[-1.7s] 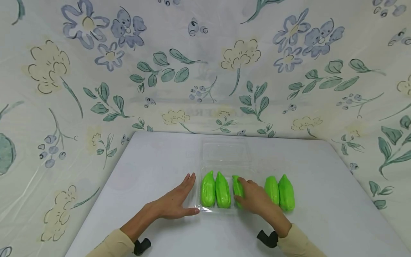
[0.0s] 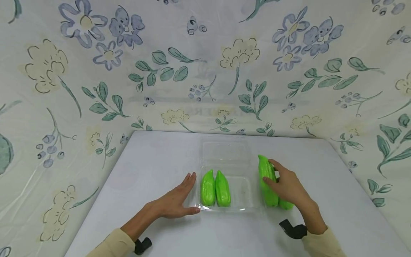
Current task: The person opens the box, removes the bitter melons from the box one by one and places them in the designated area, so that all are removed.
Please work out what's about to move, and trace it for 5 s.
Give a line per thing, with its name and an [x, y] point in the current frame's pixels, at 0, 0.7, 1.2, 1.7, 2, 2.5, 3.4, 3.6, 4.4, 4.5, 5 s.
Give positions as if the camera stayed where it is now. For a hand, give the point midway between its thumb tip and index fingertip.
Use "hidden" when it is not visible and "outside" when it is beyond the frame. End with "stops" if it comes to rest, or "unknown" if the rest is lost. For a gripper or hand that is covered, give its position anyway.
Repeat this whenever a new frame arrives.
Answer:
green bitter melon: [266, 173] [291, 174] [298, 184] [299, 188] [301, 191] [299, 192] stops
right hand: [262, 170] [288, 172] [296, 180] [298, 184] [299, 188] [297, 186] [284, 173] [273, 170] [242, 170] [239, 172] [224, 179]

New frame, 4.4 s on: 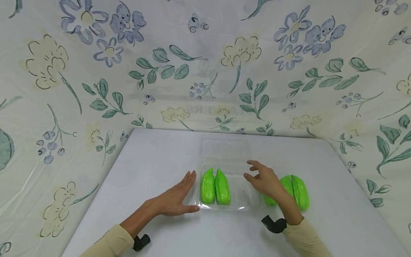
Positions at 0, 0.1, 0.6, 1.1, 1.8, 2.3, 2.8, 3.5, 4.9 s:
green bitter melon: [222, 188] [222, 188] [222, 188] [222, 188] [222, 187] [242, 178] [292, 176] [322, 190] [316, 199]
right hand: [242, 169] [239, 171] [224, 178] [217, 183] [218, 183] [240, 173] [293, 171] [326, 185] unknown

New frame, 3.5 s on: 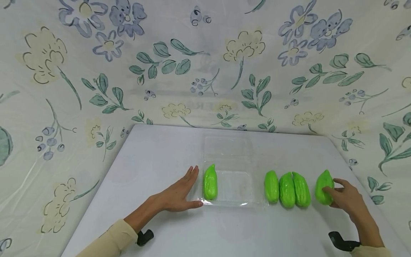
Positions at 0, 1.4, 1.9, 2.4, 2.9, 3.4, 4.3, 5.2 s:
green bitter melon: [324, 188] [318, 196] stops
green bitter melon: [211, 183] [211, 183] [211, 183] [211, 183] [213, 183] [223, 176] [258, 170] [302, 174]

